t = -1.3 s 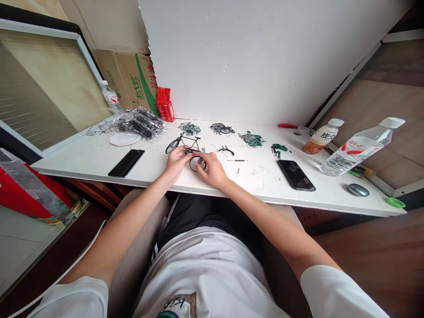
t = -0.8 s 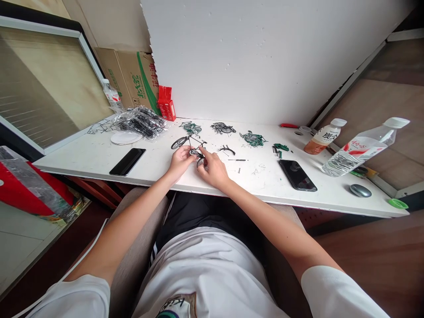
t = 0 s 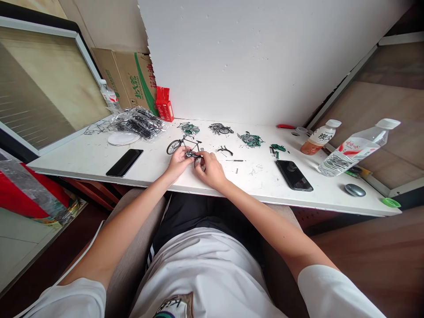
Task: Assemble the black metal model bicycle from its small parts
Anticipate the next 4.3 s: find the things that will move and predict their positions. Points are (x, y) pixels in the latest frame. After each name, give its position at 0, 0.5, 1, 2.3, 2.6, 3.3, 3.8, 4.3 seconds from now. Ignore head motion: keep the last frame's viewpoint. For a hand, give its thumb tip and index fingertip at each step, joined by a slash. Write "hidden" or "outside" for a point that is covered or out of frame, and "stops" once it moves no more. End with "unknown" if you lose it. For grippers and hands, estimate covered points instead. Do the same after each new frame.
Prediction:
left hand: (195, 158)/(190, 150) (197, 159)/(191, 149) (200, 163)/(193, 149) (195, 151)/(194, 148) stops
right hand: (197, 163)/(195, 155) (199, 159)/(198, 153) (198, 157)/(205, 151) (197, 155)/(202, 161) (195, 156)/(200, 161) stops

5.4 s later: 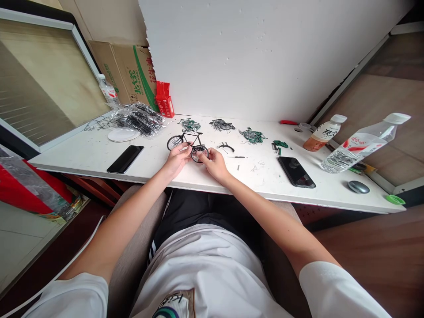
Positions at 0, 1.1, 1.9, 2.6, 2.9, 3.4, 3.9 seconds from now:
black model bicycle frame with front wheel: (185, 141) (185, 140) (182, 138) (187, 140) (195, 143) (204, 142) (199, 146)
black spoked model rear wheel: (199, 154) (196, 156) (190, 159) (205, 164) stops
left hand: (193, 148)/(192, 144) (193, 148)/(192, 143) (193, 149)/(188, 140) (194, 151)/(191, 142) (202, 156)/(200, 145) (203, 150)/(199, 141) (204, 150)/(197, 147)
right hand: (197, 152)/(206, 158) (200, 156)/(198, 154) (199, 158)/(195, 158) (207, 156)/(204, 155) (202, 149)/(204, 153) (204, 147)/(206, 150) (201, 152)/(200, 153)

